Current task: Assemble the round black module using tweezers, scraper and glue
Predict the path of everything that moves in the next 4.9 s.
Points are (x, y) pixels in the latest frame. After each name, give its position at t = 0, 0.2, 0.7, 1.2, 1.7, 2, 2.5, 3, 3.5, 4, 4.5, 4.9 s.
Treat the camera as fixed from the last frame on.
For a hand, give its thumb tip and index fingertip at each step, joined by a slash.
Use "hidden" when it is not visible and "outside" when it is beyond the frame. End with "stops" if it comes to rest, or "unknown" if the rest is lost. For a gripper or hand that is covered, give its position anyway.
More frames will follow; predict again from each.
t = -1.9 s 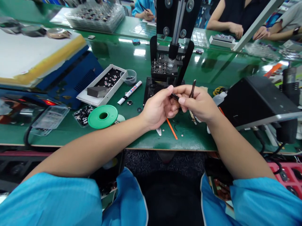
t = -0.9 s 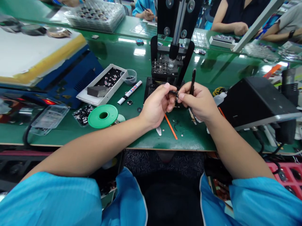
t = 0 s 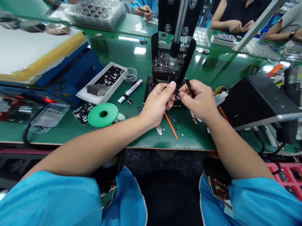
left hand: (180, 75)/(173, 90) (180, 76)/(174, 90) (178, 72)/(173, 91) (181, 74)/(173, 91) (177, 71)/(173, 91) (172, 70)/(175, 91) (183, 77)/(178, 94) (178, 74)/(177, 95) (181, 78)/(178, 96) stops
right hand: (180, 94)/(181, 95) (181, 94)/(183, 95) (183, 94)/(184, 95) (181, 94)/(183, 96) (184, 93)/(184, 94) (177, 96)/(177, 93) (182, 93)/(180, 95) (175, 96)/(177, 91) stops

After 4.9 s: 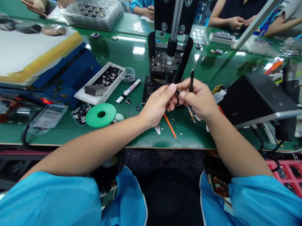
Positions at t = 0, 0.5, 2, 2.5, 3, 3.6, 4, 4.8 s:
right hand: (177, 96)/(176, 90) (176, 95)/(176, 90) (180, 95)/(181, 92) (181, 95)/(182, 92) (181, 95)/(181, 94) (179, 92)/(182, 93) (177, 91)/(180, 90) (176, 94)/(177, 92)

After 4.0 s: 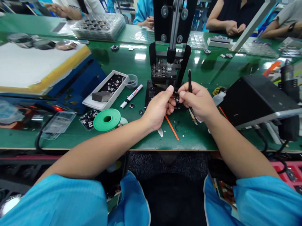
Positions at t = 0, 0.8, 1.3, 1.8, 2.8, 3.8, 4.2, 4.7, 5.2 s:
left hand: (175, 80)/(176, 99) (178, 82)/(177, 100) (179, 88)/(176, 101) (178, 84)/(176, 101) (179, 81)/(176, 101) (178, 82)/(178, 102) (177, 80)/(178, 102) (175, 80)/(179, 101) (177, 81)/(178, 100)

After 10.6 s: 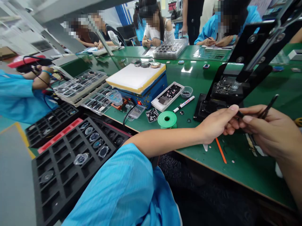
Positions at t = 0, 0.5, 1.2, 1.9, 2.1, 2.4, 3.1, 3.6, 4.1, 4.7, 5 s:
round black module: (240, 115) (240, 115) (239, 115) (239, 115) (236, 114) (235, 114) (231, 109) (229, 109) (234, 113) (232, 114) (232, 114)
black tweezers: (263, 114) (265, 114) (261, 115) (263, 116) (260, 114) (260, 113) (248, 108) (244, 106) (251, 110) (258, 113) (257, 113)
left hand: (242, 104)/(239, 125) (242, 104)/(240, 126) (239, 103)/(239, 126) (239, 100)/(241, 123) (237, 99)/(241, 122) (238, 99)/(242, 118) (226, 100)/(246, 112) (221, 100)/(242, 112) (228, 99)/(245, 114) (228, 100)/(241, 120) (227, 100)/(241, 119)
right hand: (236, 119)/(238, 112) (238, 119)/(239, 112) (236, 118)/(239, 114) (237, 118)/(240, 114) (238, 118)/(238, 113) (239, 117)/(237, 113) (233, 116)/(233, 110) (228, 116)/(231, 109) (234, 120)/(235, 112) (238, 116)/(241, 115) (238, 116)/(240, 116)

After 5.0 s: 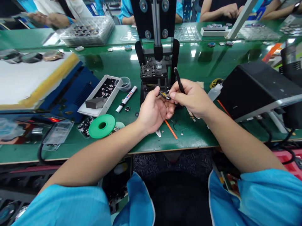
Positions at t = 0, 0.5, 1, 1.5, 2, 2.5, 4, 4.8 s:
left hand: (158, 82)/(172, 98) (158, 83)/(172, 97) (156, 81)/(170, 96) (164, 92)/(166, 91) (163, 93)/(165, 91) (165, 95)/(169, 92) (165, 93)/(169, 91) (167, 92)/(170, 91)

